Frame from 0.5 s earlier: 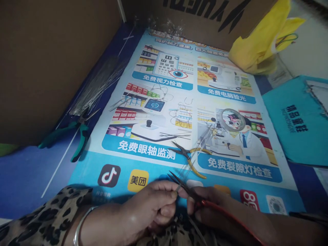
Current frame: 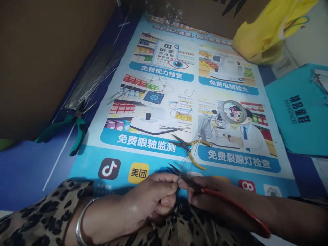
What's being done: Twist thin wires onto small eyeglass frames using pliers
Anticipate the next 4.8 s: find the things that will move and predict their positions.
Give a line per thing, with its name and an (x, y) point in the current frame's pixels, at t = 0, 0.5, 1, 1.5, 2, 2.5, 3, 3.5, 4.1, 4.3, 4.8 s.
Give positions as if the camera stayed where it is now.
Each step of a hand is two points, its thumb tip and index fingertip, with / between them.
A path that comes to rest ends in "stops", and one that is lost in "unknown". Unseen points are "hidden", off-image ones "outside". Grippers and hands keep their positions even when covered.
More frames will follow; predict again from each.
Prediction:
red-handled scissors: (211, 193) (210, 196) (221, 203) (248, 167) (253, 165) (251, 164) (248, 164) (250, 163) (247, 168) (244, 169) (247, 156)
bundle of long thin wires: (192, 152) (191, 154) (201, 131) (201, 131) (202, 129) (203, 127) (175, 124) (198, 122) (215, 117) (227, 118) (215, 122)
left hand: (179, 189)/(185, 187) (179, 188)/(185, 188) (174, 149)/(170, 156) (182, 124)/(180, 126) (208, 139)/(190, 136) (203, 135)/(195, 138) (187, 146)/(182, 152) (187, 129)/(186, 133) (215, 117)/(211, 123) (219, 121)/(216, 127) (203, 123)/(196, 131)
right hand: (197, 203)/(197, 205) (194, 202)/(190, 206) (211, 215)/(204, 215) (234, 165)/(223, 161) (237, 163)/(226, 158) (239, 163)/(226, 158) (235, 163)/(224, 158) (236, 162)/(225, 160) (240, 162)/(222, 168) (239, 159)/(218, 167) (241, 145)/(224, 150)

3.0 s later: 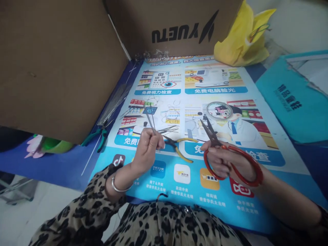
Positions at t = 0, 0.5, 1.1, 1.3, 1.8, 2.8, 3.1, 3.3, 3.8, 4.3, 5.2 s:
red-handled scissors: (223, 150) (223, 149) (219, 152) (214, 153) (220, 143) (225, 141) (223, 141) (223, 141) (222, 142) (221, 144) (211, 159)
bundle of long thin wires: (151, 122) (181, 121) (193, 116) (199, 115) (186, 118) (178, 118) (177, 120) (177, 122) (160, 106) (135, 127) (150, 121)
left hand: (156, 133)/(155, 139) (169, 127)/(171, 131) (185, 115)/(188, 120) (187, 117)/(188, 122) (171, 119)/(170, 126) (165, 126)/(163, 126) (163, 128)/(164, 128) (164, 128)/(166, 128) (157, 119)/(158, 124) (151, 142)/(156, 146) (153, 141)/(156, 145)
right hand: (211, 150)/(204, 149) (210, 149)/(204, 149) (210, 147)/(200, 155) (207, 143)/(195, 154) (212, 134)/(202, 141) (221, 132)/(207, 134) (218, 134)/(206, 134) (217, 135)/(206, 134) (216, 137)/(206, 136) (213, 140)/(203, 139) (198, 161)/(190, 163)

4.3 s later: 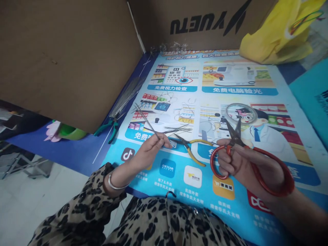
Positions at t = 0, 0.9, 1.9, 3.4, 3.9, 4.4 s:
red-handled scissors: (244, 152) (230, 167) (202, 181) hidden hidden (195, 173)
bundle of long thin wires: (148, 123) (163, 117) (191, 143) (181, 148) (181, 147) (178, 147)
left hand: (163, 140)/(168, 144) (166, 139)/(168, 144) (173, 159)/(182, 170) (172, 161)/(176, 175) (171, 158)/(176, 175) (171, 157)/(175, 173)
right hand: (234, 146)/(222, 144) (214, 166)/(203, 167) (186, 190)/(181, 170) unknown

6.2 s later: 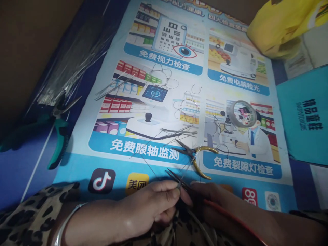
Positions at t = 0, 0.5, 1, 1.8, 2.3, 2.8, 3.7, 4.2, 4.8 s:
red-handled scissors: hidden (224, 207) (265, 187) (286, 199) (311, 210) stops
left hand: (185, 188)/(186, 208) (178, 185)/(178, 206) (184, 125)/(180, 126) (166, 131)/(165, 128) (136, 162)/(142, 150) (138, 156)/(140, 157) (138, 151)/(139, 147) (142, 144)/(138, 144) (144, 164)/(142, 167)

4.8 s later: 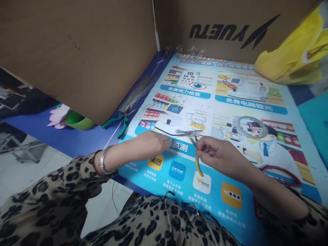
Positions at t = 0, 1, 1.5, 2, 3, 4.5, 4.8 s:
left hand: (162, 146)/(161, 149) (169, 145)/(167, 149) (181, 142)/(181, 145) (184, 146)/(187, 149) (189, 152)/(190, 151) (154, 101)/(152, 101) (170, 115)/(168, 118)
right hand: (198, 153)/(200, 155) (197, 152)/(202, 154) (194, 144)/(196, 147) (191, 146)/(193, 147) (184, 152)/(187, 156) (220, 157)/(216, 155) (220, 155)/(213, 149)

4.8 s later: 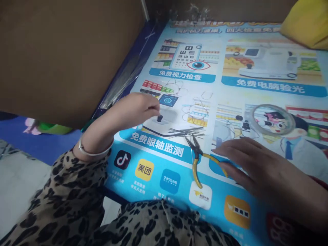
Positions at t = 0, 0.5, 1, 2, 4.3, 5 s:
red-handled scissors: (297, 191) (297, 191) hidden hidden (304, 199) (305, 195)
yellow-handled pliers: (200, 156) (204, 159) (218, 156) (228, 158) (195, 185) (195, 185)
bunch of short cut wires: (186, 133) (186, 133) (186, 133) (191, 133) (173, 127) (178, 132)
left hand: (158, 112)/(157, 115) (191, 163)/(193, 163) (197, 165)/(187, 166) (187, 128)/(184, 133) (182, 134)/(185, 134) (182, 139)/(183, 137)
right hand: (225, 163)/(216, 154) (224, 163)/(219, 164) (237, 161)/(236, 160) (250, 163)/(244, 160) outside (313, 213)/(296, 189)

